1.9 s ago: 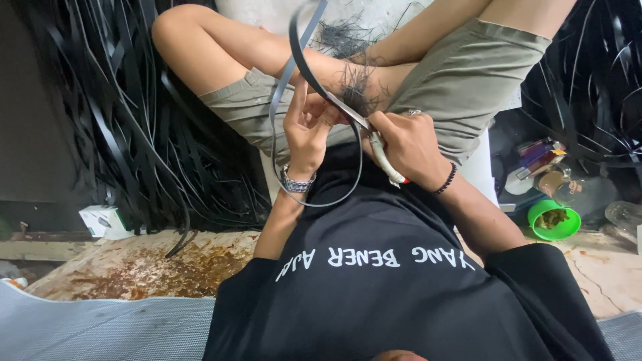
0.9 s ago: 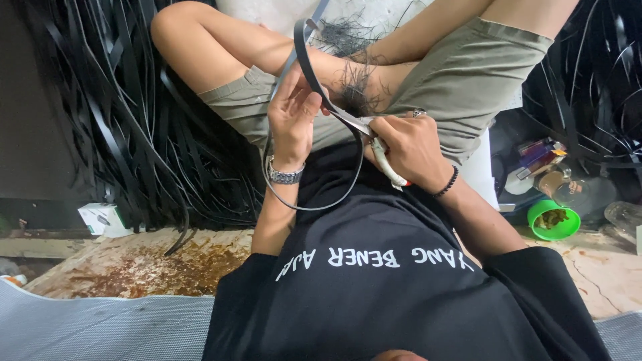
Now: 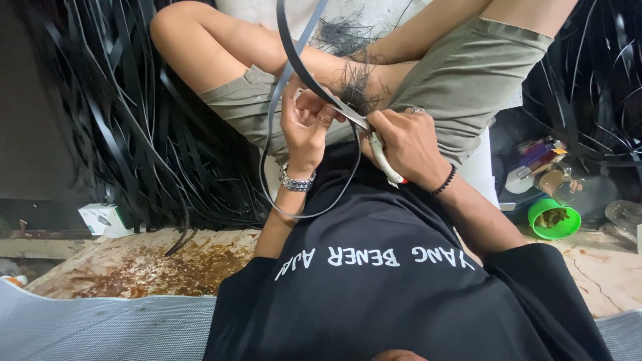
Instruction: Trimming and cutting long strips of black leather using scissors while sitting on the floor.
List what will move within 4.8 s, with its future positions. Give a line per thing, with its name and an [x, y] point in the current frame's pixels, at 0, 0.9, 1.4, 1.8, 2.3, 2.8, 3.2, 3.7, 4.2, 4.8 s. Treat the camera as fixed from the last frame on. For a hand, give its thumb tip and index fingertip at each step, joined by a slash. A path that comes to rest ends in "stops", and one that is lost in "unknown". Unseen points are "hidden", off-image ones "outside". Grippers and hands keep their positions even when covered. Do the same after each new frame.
long black leather strip: [347, 187] [335, 203] [329, 209] [323, 216] [314, 217] [306, 218] [302, 216] [298, 215] [291, 214] [285, 211]
left hand: [333, 105]/[304, 72] [345, 115]/[321, 76] [348, 117]/[323, 78] [328, 102]/[300, 66] [326, 105]/[295, 71] [341, 110]/[313, 74] [348, 113]/[324, 76] [325, 99]/[297, 64] [330, 99]/[307, 71] [335, 102]/[315, 72]
right hand: [363, 132]/[374, 129] [365, 130]/[376, 125] [368, 132]/[378, 126] [365, 134]/[377, 131] [366, 132]/[375, 131] [367, 130]/[377, 126] [382, 120]/[378, 124] [379, 130]/[377, 120] [372, 128]/[376, 126] [380, 120]/[377, 122]

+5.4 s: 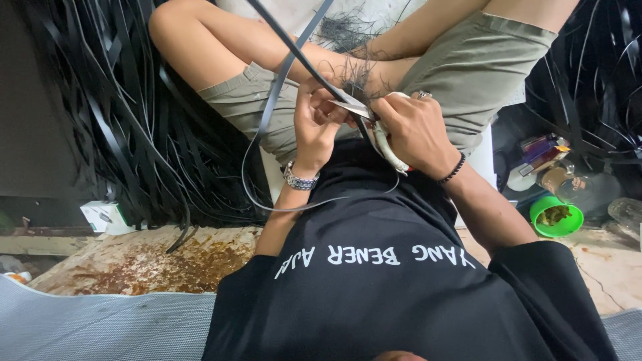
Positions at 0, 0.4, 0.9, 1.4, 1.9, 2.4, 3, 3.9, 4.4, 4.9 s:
white-handled scissors: [375, 123] [379, 119] [381, 122] [375, 125] [376, 120] [379, 116] [377, 121] [374, 119] [379, 116] [387, 113]
long black leather strip: [281, 210] [278, 211] [276, 211] [274, 213] [271, 210] [270, 209] [266, 207] stops
left hand: [344, 104]/[328, 74] [350, 107]/[336, 78] [330, 89]/[315, 59] [330, 92]/[307, 65] [341, 97]/[326, 70] [354, 105]/[342, 76] [313, 82]/[294, 54] [336, 96]/[323, 70] [346, 101]/[336, 66] [353, 104]/[347, 68]
right hand: [384, 110]/[379, 116] [380, 115]/[384, 116] [369, 125]/[376, 127] [367, 122]/[378, 117] [368, 117]/[381, 116] [378, 111]/[384, 114] [371, 118]/[380, 116] [365, 119]/[379, 117] [371, 115]/[383, 113] [381, 111]/[394, 109]

